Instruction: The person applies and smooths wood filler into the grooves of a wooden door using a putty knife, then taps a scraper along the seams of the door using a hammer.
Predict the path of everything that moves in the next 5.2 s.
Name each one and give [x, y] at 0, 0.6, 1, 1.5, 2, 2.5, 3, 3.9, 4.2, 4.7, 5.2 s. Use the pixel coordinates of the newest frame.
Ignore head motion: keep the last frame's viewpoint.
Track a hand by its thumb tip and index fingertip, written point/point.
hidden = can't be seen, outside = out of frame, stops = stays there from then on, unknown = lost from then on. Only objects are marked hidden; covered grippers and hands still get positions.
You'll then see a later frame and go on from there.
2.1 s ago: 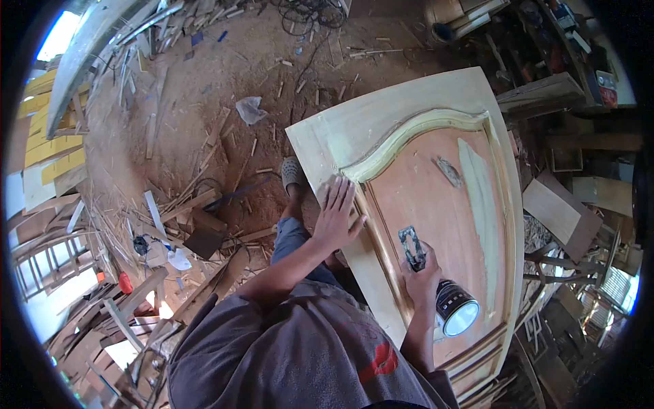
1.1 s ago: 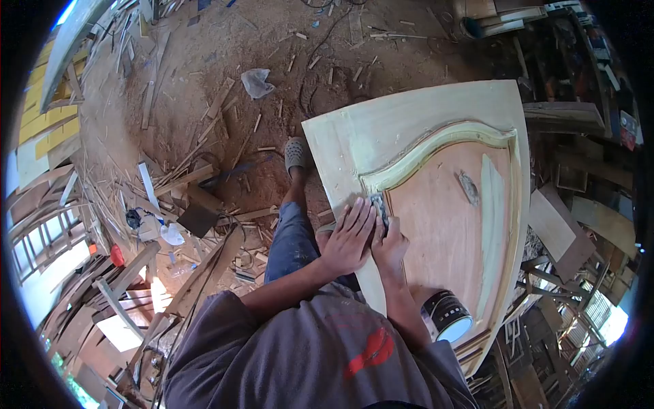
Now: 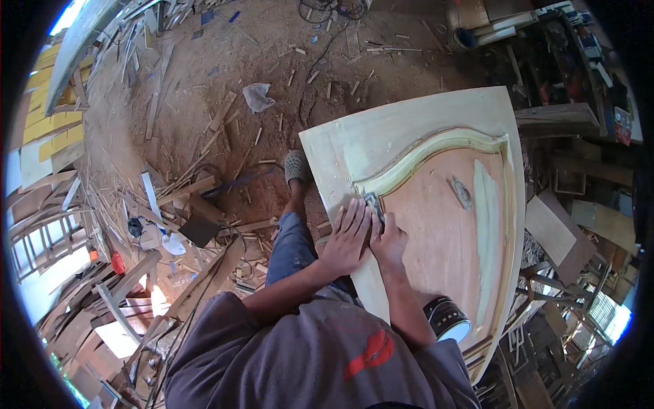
putty knife with black handle: [375, 210] [380, 217] [376, 216] [370, 205] [374, 205] [374, 204] [389, 190] [369, 220] [369, 224] [364, 203] [420, 204]
left hand: [369, 241]/[366, 205] [369, 254]/[372, 217] [371, 255]/[368, 217] [370, 247]/[364, 208] [368, 248]/[365, 208] [370, 246]/[367, 207] [362, 223]/[359, 181] [373, 252]/[366, 218] [373, 255]/[364, 219] [371, 235]/[359, 199] [353, 206]/[357, 176]
right hand: [374, 212]/[381, 217] [380, 225]/[385, 230] [376, 224]/[382, 227] [373, 215]/[379, 219] [374, 213]/[380, 218] [373, 210]/[380, 215] [392, 195]/[390, 201] [366, 232]/[373, 228] [367, 235]/[373, 232] [360, 220]/[369, 212] [417, 208]/[411, 215]

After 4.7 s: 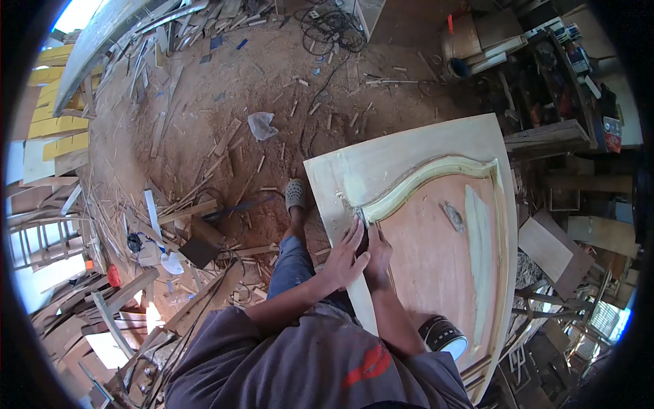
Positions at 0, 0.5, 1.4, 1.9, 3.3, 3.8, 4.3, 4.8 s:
putty knife with black handle: [362, 226] [413, 226] [418, 226] [369, 228] [374, 226] [363, 218] [363, 215] [366, 212]
left hand: [368, 255]/[357, 222] [352, 229]/[356, 201] [349, 215]/[353, 211] [344, 219]/[349, 210] [345, 216]/[354, 202] [344, 217]/[357, 201] [348, 218]/[357, 211] [353, 216]/[363, 209]
right hand: [358, 242]/[366, 235] [410, 229]/[405, 236] [406, 229]/[424, 226] [363, 240]/[379, 224] [364, 233]/[382, 222] [355, 227]/[372, 217] [355, 221]/[368, 218] [360, 219]/[371, 215]

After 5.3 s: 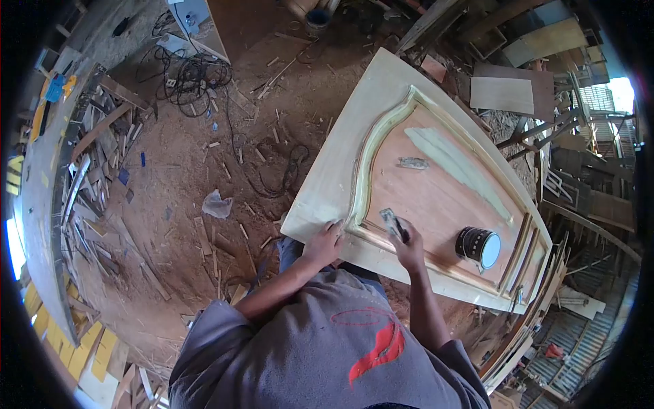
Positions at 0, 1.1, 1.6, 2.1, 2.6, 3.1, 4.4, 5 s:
putty knife with black handle: [394, 226] [379, 242] [370, 237] stops
left hand: [342, 238]/[339, 221] [366, 258]/[359, 244] [366, 259]/[358, 246] [364, 255]/[355, 244] [366, 238]/[363, 245] [363, 234]/[358, 245] [370, 239]/[363, 245] [371, 234]/[364, 239]
right hand: [389, 232]/[394, 220] [385, 251]/[383, 236] [375, 250]/[374, 234] [373, 249]/[372, 234] [372, 249]/[371, 236] [370, 247]/[370, 234] [376, 250]/[374, 238] [377, 245]/[372, 236]

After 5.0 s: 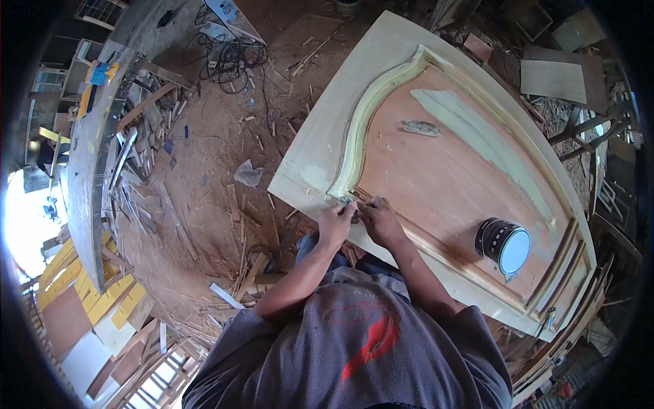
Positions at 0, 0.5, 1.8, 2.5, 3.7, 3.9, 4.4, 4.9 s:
putty knife with black handle: [352, 204] [353, 202] [399, 209] [405, 213] [352, 202] [351, 202] [343, 202] [339, 206]
left hand: [354, 200]/[350, 208] [353, 201]/[348, 212] [350, 211]/[352, 197] [361, 218]/[364, 204] [341, 212]/[337, 211] [342, 204]/[343, 212] [336, 199]/[338, 206] [337, 205]/[338, 213]
right hand: [360, 215]/[356, 204] [362, 212]/[357, 203] [401, 213]/[402, 209] [409, 219]/[408, 213] [361, 217]/[352, 201] [360, 218]/[351, 201] [348, 222]/[346, 201] [340, 222]/[348, 201]

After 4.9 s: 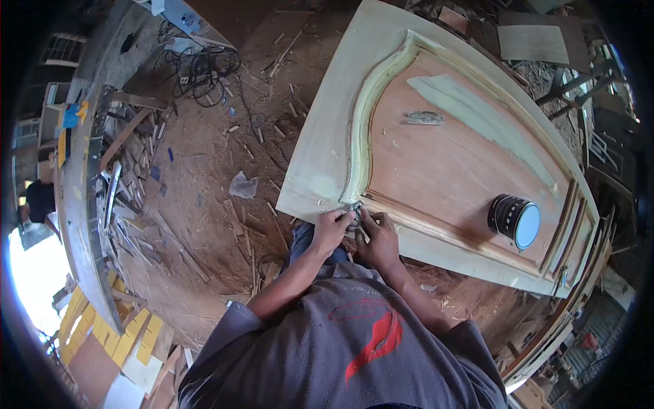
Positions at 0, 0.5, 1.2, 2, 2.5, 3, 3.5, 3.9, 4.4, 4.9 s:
putty knife with black handle: [356, 214] [353, 208] [354, 208] [352, 210] [351, 210] [392, 207] [365, 217] [353, 211] stops
left hand: [353, 212]/[354, 220] [349, 207]/[352, 215] [350, 206]/[348, 215] [347, 209]/[348, 218] [345, 209]/[345, 218] [342, 209]/[355, 193] [340, 219]/[336, 212] [348, 212]/[349, 217] stops
right hand: [361, 230]/[365, 208] [353, 222]/[359, 204] [351, 222]/[360, 205] [350, 226]/[358, 208] [350, 225]/[357, 206] [389, 209]/[391, 200] [364, 226]/[368, 207] [352, 224]/[357, 207] stops

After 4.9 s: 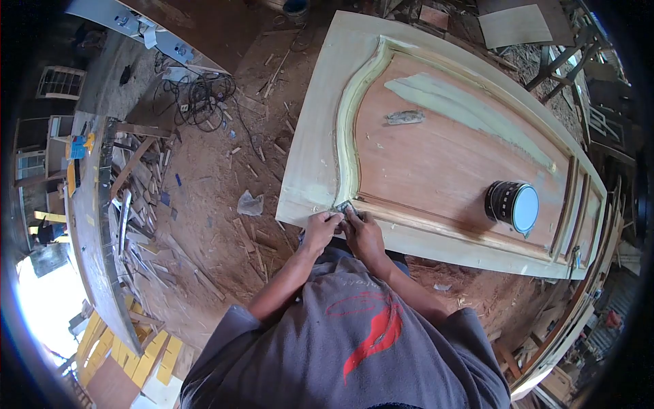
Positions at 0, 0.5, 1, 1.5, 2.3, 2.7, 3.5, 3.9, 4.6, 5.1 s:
putty knife with black handle: [346, 213] [378, 210] [389, 203] [431, 199] [386, 195] [368, 194] [376, 152] [372, 148] [360, 107] [357, 107]
left hand: [341, 214]/[343, 220] [347, 194]/[329, 207] [339, 214]/[326, 216] [366, 236]/[363, 220] [304, 194]/[290, 185] [299, 165]/[281, 155] stops
right hand: [344, 224]/[348, 207] [375, 218]/[380, 202] [387, 211]/[395, 193] [426, 209]/[431, 194] [388, 193]/[391, 197] [370, 191]/[378, 195] [378, 158]/[382, 150] [372, 153]/[373, 149] [360, 95]/[366, 102] [354, 95]/[360, 102]

